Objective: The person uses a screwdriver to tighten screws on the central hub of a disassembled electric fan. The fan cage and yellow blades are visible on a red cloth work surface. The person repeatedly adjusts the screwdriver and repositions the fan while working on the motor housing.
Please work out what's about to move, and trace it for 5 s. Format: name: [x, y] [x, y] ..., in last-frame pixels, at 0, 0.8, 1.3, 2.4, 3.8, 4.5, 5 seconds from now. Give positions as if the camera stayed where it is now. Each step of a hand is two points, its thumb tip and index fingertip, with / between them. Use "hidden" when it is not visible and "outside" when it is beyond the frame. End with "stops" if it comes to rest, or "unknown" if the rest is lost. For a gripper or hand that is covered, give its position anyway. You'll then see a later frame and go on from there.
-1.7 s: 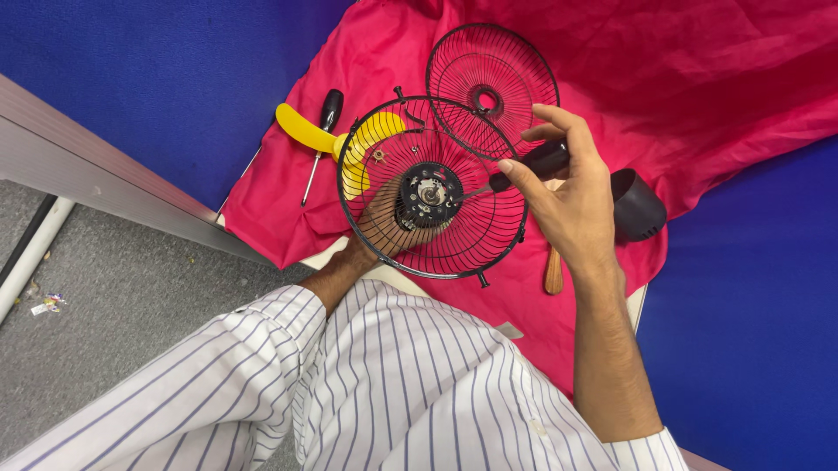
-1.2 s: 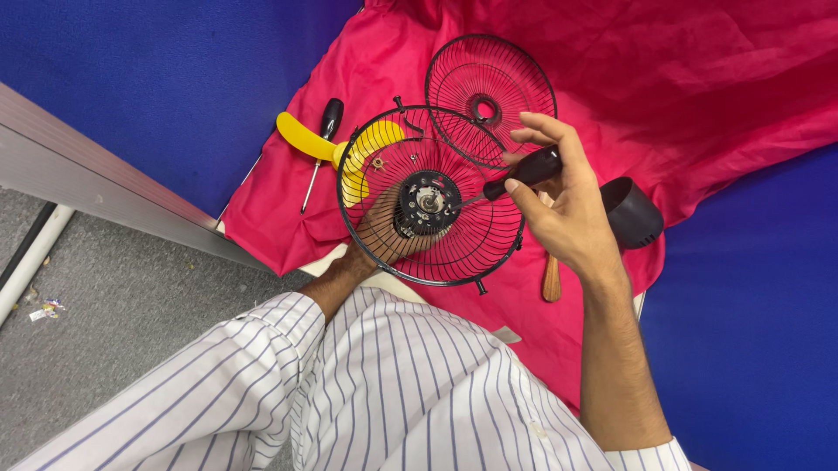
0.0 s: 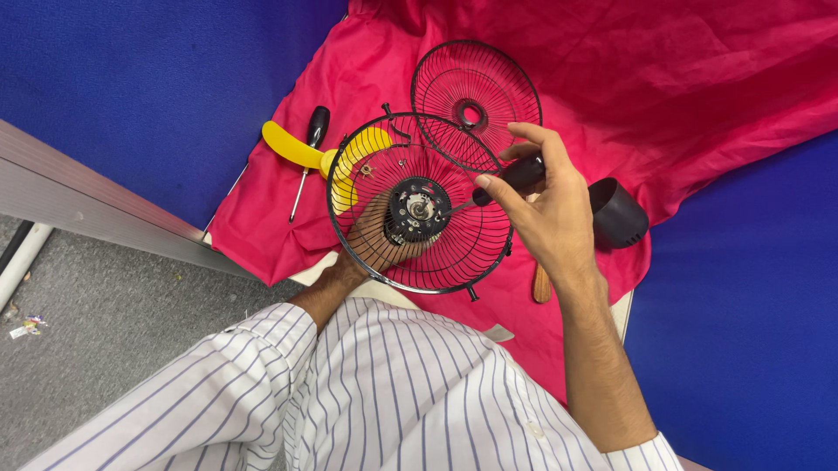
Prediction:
black wire fan guard with motor: [419, 205] [423, 207] [418, 203] [416, 207] [418, 206] [429, 220] [423, 218]
black-handled screwdriver: [498, 187] [499, 184] [494, 185] [496, 192] [538, 216] [574, 239] [536, 282]
left hand: [435, 243]/[423, 192] [435, 247]/[422, 193] [433, 240]/[418, 189] [425, 251]/[418, 206] [427, 247]/[408, 191] [416, 261]/[403, 202] [421, 259]/[409, 199]
right hand: [487, 186]/[516, 134] [484, 186]/[512, 120] [485, 190]/[506, 126] [494, 187]/[525, 143] [563, 203]/[594, 189] [608, 181]/[627, 171] [497, 227]/[500, 226]

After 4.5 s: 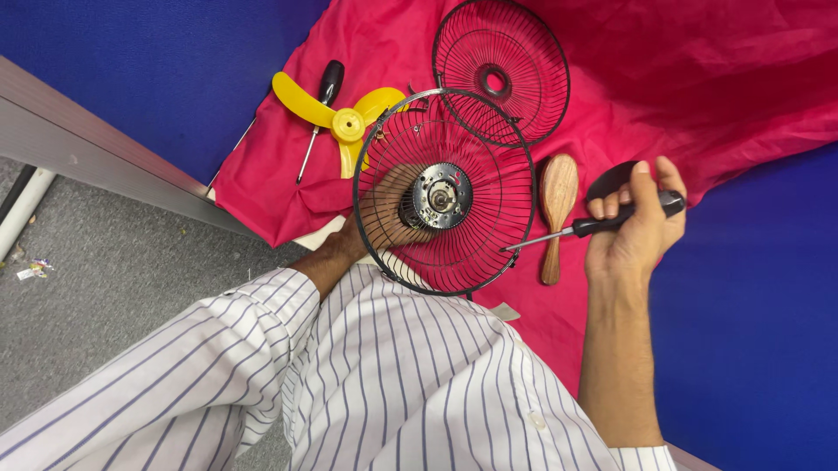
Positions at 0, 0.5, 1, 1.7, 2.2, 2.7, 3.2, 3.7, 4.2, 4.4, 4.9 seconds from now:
black wire fan guard with motor: [443, 195] [436, 192] [432, 188] [429, 180] [429, 181] [429, 181] [428, 181] [428, 179] stops
black-handled screwdriver: [596, 225] [551, 267] [540, 264] [539, 258] [548, 215] [468, 205] [502, 198] [532, 246] [526, 252] stops
left hand: [426, 237]/[416, 174] [432, 236]/[423, 172] [437, 229]/[430, 173] [442, 221]/[426, 160] [436, 226]/[414, 158] [431, 230]/[412, 162] [433, 230]/[413, 165] [436, 223]/[413, 164] [440, 218]/[418, 162] [447, 216]/[418, 157] [451, 212]/[419, 152]
right hand: [641, 165]/[663, 155] [514, 207]/[517, 206] [513, 210]/[513, 206] [514, 204]/[512, 198] [514, 194]/[546, 173] [437, 222]/[452, 197] [466, 202]/[481, 181] [510, 189]/[510, 185] stops

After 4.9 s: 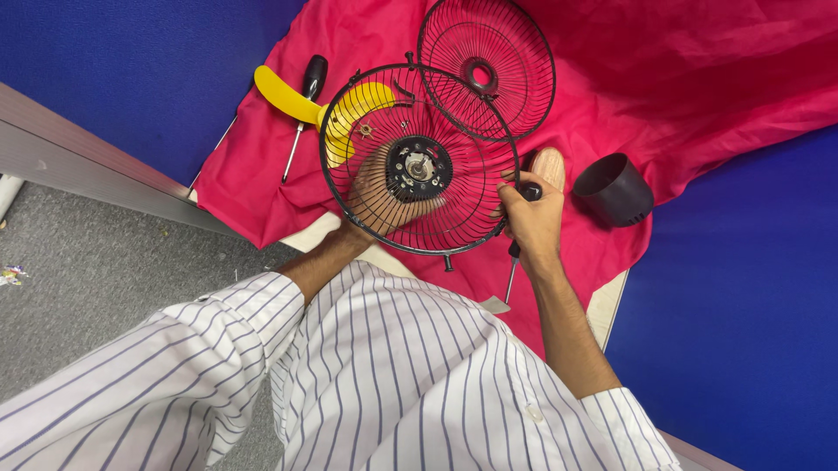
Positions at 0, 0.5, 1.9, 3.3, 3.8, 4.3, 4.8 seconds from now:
black-handled screwdriver: [517, 242] [517, 245] [509, 243] [508, 222] [558, 147] [490, 162] [487, 163]
left hand: [440, 204]/[405, 142] [437, 215]/[416, 156] [435, 204]/[407, 149] [433, 210]/[413, 148] [433, 210]/[412, 152] [433, 211]/[422, 159] [433, 211]/[427, 160]
right hand: [500, 184]/[500, 179] [496, 184]/[512, 203] [507, 172]/[503, 196] [507, 151]/[509, 172] [654, 74]/[615, 126] [535, 94]/[523, 140] [532, 96]/[520, 141]

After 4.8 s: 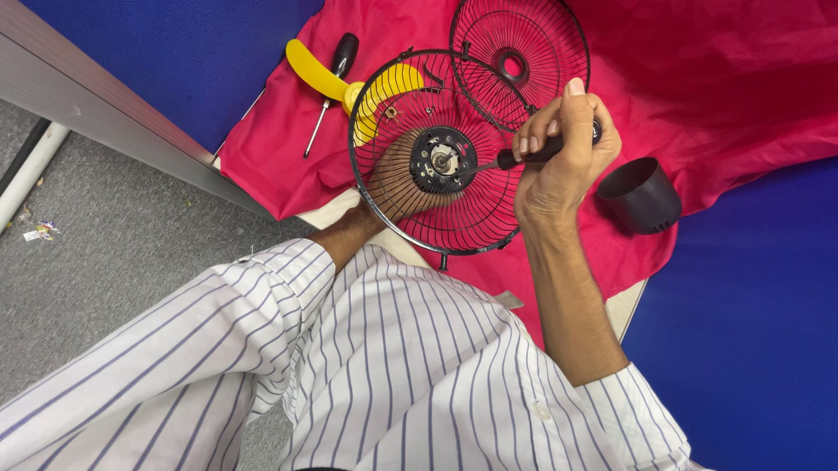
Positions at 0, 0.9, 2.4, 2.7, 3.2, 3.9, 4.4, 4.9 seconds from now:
black wire fan guard with motor: [444, 158] [446, 158] [443, 163] [429, 147] [433, 155] [460, 150] [461, 150] [439, 136]
black-handled screwdriver: [526, 153] [555, 164] [552, 243] [535, 229] [498, 129] [502, 102] [506, 100] [580, 201]
small metal screw: [429, 110] [429, 110] [429, 110] [429, 110] [429, 110] [429, 110] [455, 124] [480, 138]
left hand: [458, 200]/[456, 147] [459, 197]/[447, 137] [454, 203]/[448, 144] [449, 186]/[425, 130] [451, 200]/[435, 140] [472, 198]/[450, 119] [472, 199]/[451, 120] [459, 180]/[431, 112]
right hand: [583, 85]/[564, 133] [659, 111]/[617, 140] [537, 175]/[537, 174] [541, 163]/[536, 165] [462, 113]/[469, 102] [468, 89]/[478, 82] [474, 85]/[487, 87] [577, 122]/[585, 130]

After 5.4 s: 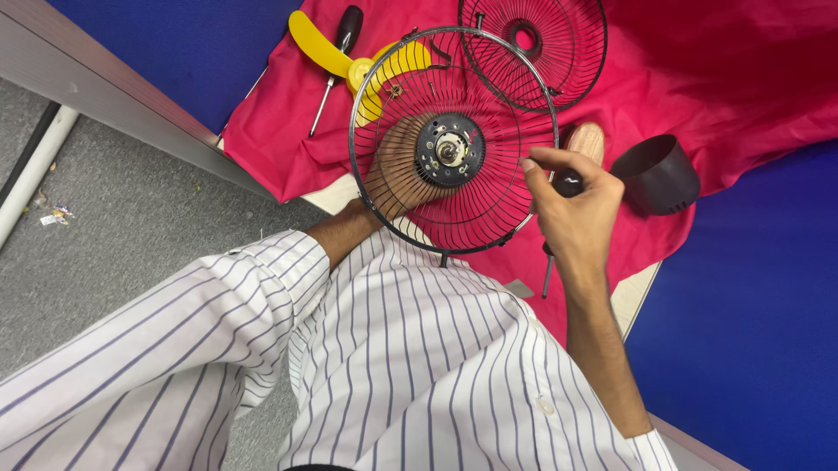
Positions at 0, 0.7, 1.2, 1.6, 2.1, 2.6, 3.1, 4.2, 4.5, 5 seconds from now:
black-handled screwdriver: [553, 233] [482, 134] [480, 133] [483, 136] [487, 135] [485, 141] [485, 136] [512, 145] [508, 144] [522, 140]
small metal screw: [522, 160] [445, 142] [439, 144] [446, 140] [447, 141] [448, 142] [442, 142] hidden hidden hidden
left hand: [459, 189]/[444, 124] [455, 203]/[448, 140] [454, 207]/[443, 142] [456, 206]/[448, 139] [452, 202]/[451, 153] [446, 206]/[441, 159] [451, 208]/[444, 158] [451, 204]/[443, 136] [451, 203]/[439, 133] [451, 204]/[445, 135]
right hand: [528, 162]/[531, 154] [453, 141]/[457, 133] [446, 145]/[458, 136] [453, 136]/[460, 130] [457, 139]/[463, 136] [454, 140]/[460, 135] [453, 138]/[458, 135] [478, 152]/[504, 116] [479, 154]/[499, 116] [488, 145]/[502, 122]

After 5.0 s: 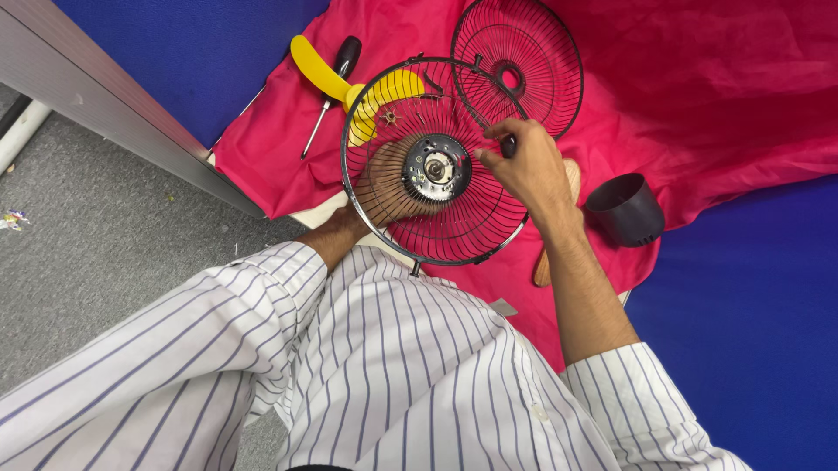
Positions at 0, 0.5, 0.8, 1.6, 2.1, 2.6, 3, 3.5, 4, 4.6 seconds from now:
black-handled screwdriver: [509, 148] [474, 129] [462, 135] [494, 175] [450, 137] [451, 135] [473, 140] [467, 144] [480, 175] [489, 186]
small metal screw: hidden [437, 135] [429, 147] [422, 144] [421, 147] [424, 147] [439, 153] stops
right hand: [476, 153]/[490, 130] [444, 134]/[450, 130] [435, 147]/[437, 140] [426, 145]/[431, 135] [427, 151]/[433, 142] [428, 147]/[435, 146] [448, 153]/[450, 153] [445, 153]/[441, 155] stops

